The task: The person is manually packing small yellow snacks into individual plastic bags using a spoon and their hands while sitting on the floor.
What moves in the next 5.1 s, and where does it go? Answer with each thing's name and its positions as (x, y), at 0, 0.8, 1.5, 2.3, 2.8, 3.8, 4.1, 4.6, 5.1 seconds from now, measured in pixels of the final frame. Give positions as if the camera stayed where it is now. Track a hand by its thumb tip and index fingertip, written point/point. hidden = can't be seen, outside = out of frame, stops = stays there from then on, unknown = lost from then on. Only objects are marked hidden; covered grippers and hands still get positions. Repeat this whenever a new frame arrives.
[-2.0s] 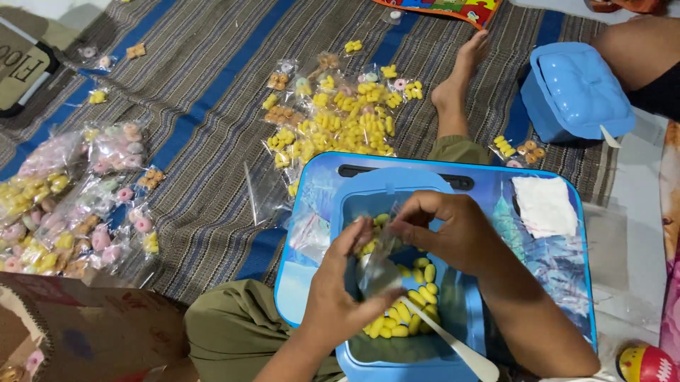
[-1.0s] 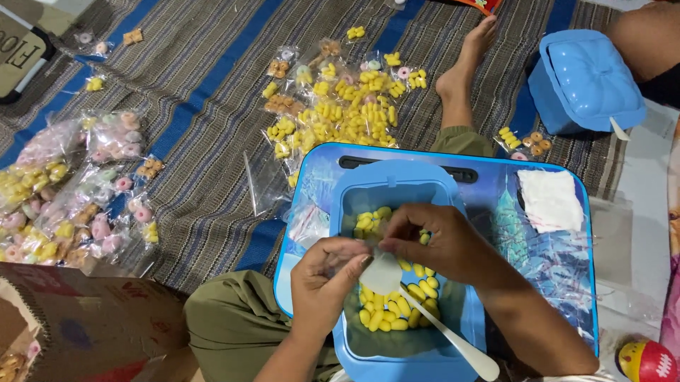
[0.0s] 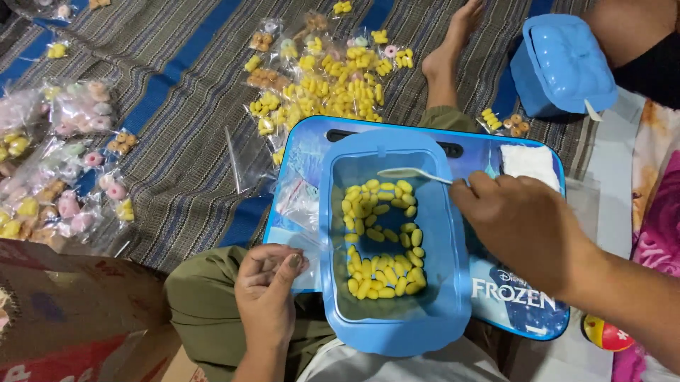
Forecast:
white plastic spoon: (436, 178) (416, 220) (427, 220) (428, 220) (430, 220) (462, 199) (461, 200) (457, 196) (471, 197)
small clear plastic bag: (316, 251) (326, 251) (327, 252) (319, 253) (321, 252) (329, 251) (329, 249) (331, 258) (337, 257)
left hand: (294, 263)/(286, 251) (310, 260)/(303, 248) (311, 259)/(305, 249) (298, 257)/(292, 247) (298, 257)/(292, 247) (324, 247)/(317, 230) (324, 245)/(320, 232) (315, 241)/(323, 234) (314, 239)/(325, 235)
right hand: (480, 209)/(468, 195) (446, 225)/(435, 215) (474, 191)/(457, 207) (491, 185)/(469, 202) (496, 182)/(476, 201) (558, 157)/(528, 171) (555, 154)/(525, 170) (551, 144)/(517, 159) (571, 144)/(534, 155)

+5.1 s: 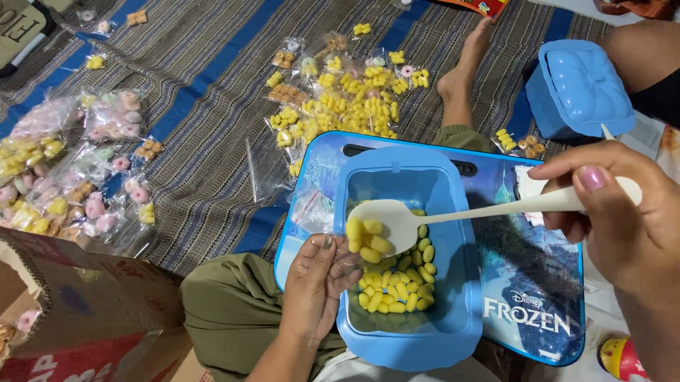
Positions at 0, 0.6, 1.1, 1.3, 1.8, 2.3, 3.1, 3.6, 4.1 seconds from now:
white plastic spoon: (483, 210) (503, 213) (522, 223) (521, 238) (501, 273) (513, 255) (428, 302) (531, 274) (531, 274)
small clear plastic bag: (348, 263) (362, 254) (373, 245) (375, 248) (380, 248) (381, 250) (368, 237) (383, 238) (434, 212)
left hand: (327, 244)/(337, 241) (348, 251)/(356, 215) (347, 242)/(358, 211) (350, 242)/(364, 209) (354, 240)/(373, 210) (364, 250)/(374, 211) (349, 251)/(350, 204) (362, 260)/(357, 204) (271, 193)/(272, 175)
right hand: (586, 162)/(549, 172) (625, 173)/(583, 170) (667, 218)/(609, 195) (659, 236)/(602, 215) (595, 324)/(586, 317) (650, 291)/(613, 260) (454, 371)/(436, 330) (419, 249)/(416, 244) (469, 223)/(469, 212)

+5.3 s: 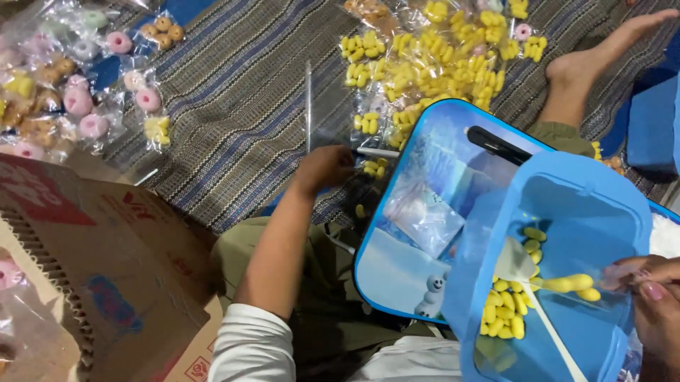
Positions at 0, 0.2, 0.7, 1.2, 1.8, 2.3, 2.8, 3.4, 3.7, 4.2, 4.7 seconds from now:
small clear plastic bag: (582, 284) (581, 277) (581, 277) (560, 255) (477, 217) (415, 247) (409, 248) (412, 247) (412, 246) (401, 247) (410, 246)
yellow oval snack piece: (360, 211) (360, 211) (360, 211) (367, 227) (385, 269) hidden hidden hidden hidden hidden hidden
left hand: (350, 173)/(350, 167) (360, 166)/(360, 163) (368, 165)/(375, 158) (350, 197)/(349, 194) (380, 284)/(377, 253) (392, 264)/(388, 246) (387, 262)/(384, 252) (402, 268)/(399, 233) (400, 265)/(397, 229) (383, 253)/(385, 241) (393, 255)/(397, 237)
right hand: (644, 281)/(639, 274) (645, 275)/(638, 273) (643, 272)/(629, 273) (618, 252)/(618, 244) (525, 209)/(526, 204) (443, 241)/(436, 231) (431, 253)/(428, 239) (427, 248)/(431, 240) (424, 246)/(426, 238) (434, 241)/(435, 235) (437, 243)/(447, 236)

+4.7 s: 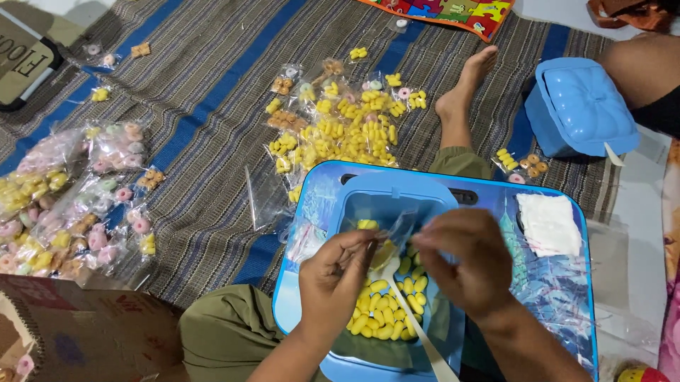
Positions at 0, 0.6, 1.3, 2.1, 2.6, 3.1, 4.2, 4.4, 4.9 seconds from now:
small clear plastic bag: (389, 244) (382, 246) (380, 257) (377, 284) (380, 280) (378, 286) (355, 271) (356, 272) (359, 277)
left hand: (372, 253)/(376, 235) (375, 259)/(369, 226) (370, 270)/(361, 238) (364, 287)/(365, 271) (367, 285)/(366, 270) (365, 288)/(369, 276) (325, 277)/(320, 261) (326, 275)/(322, 260) (328, 270)/(328, 254)
right hand: (416, 241)/(424, 233) (388, 255)/(383, 245) (397, 259)/(398, 245) (387, 277)/(382, 264) (395, 275)/(396, 269) (389, 271)/(382, 263) (520, 265)/(514, 252) (527, 272)/(530, 263) (527, 259)/(526, 250)

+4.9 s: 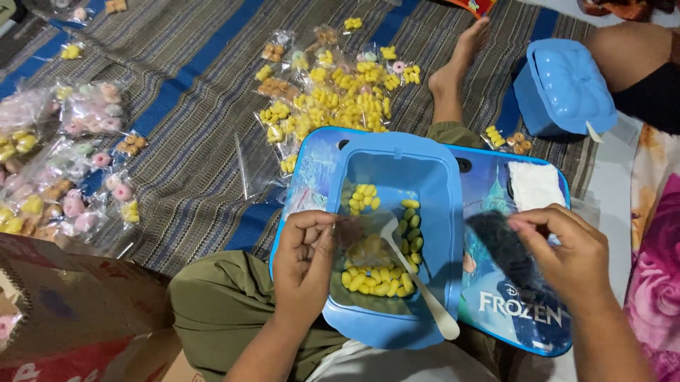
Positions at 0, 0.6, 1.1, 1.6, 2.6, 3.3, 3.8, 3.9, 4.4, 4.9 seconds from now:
small clear plastic bag: (363, 242) (374, 226) (377, 232) (381, 261) (381, 240) (410, 240) hidden hidden hidden hidden
small clear plastic bag: hidden hidden hidden hidden hidden hidden hidden (315, 213) (314, 211) (373, 225)
left hand: (333, 235)/(333, 220) (348, 231)/(344, 200) (348, 236)/(350, 214) (341, 260)/(354, 235) (359, 255)/(341, 213) (296, 212)/(284, 190) (298, 206)/(282, 186) (297, 204)/(285, 189) (298, 190)/(300, 187) (355, 250)/(358, 234)
right hand: (515, 229)/(515, 220) (402, 226)/(403, 215) (405, 225)/(395, 205) (427, 261)/(403, 243) (408, 256)/(397, 213) (421, 214)/(407, 197) (443, 120)/(445, 90) (445, 150)/(444, 125) (436, 226)/(415, 215) (399, 253)/(386, 210)

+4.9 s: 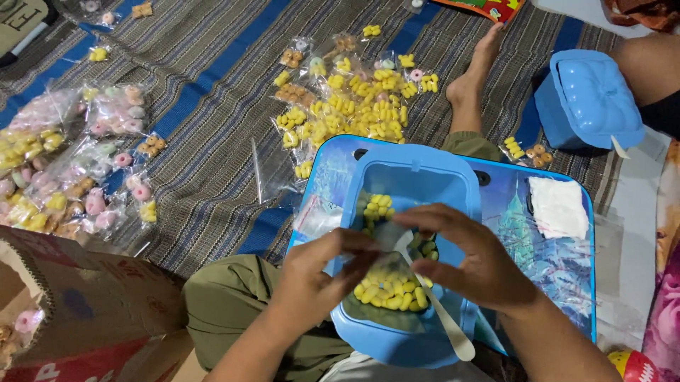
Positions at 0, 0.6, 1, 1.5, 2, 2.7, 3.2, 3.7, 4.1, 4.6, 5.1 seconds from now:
white plastic spoon: (428, 293) (428, 293) (428, 293) (428, 293) (428, 293) (430, 249) (468, 218) (453, 241) (448, 246) (460, 232) (446, 242)
small clear plastic bag: (387, 238) (386, 254) (388, 250) (383, 264) (366, 229) (371, 242) (374, 243) (278, 271) hidden hidden hidden
left hand: (368, 263)/(371, 247) (386, 271)/(388, 264) (389, 273)/(387, 261) (394, 298)/(393, 265) (341, 263)/(342, 254) (343, 262)/(344, 252) (350, 264)/(349, 252) (297, 263)/(299, 262) (344, 330)/(348, 327) unknown
right hand: (413, 268)/(401, 223) (412, 256)/(417, 253) (423, 245)/(422, 228) (438, 253)/(437, 244) (458, 305)/(431, 286) (464, 294)/(458, 277) (505, 233)/(494, 222) (495, 236)/(480, 236) (482, 240)/(470, 243) (503, 232)/(488, 232) (489, 219)/(470, 234)

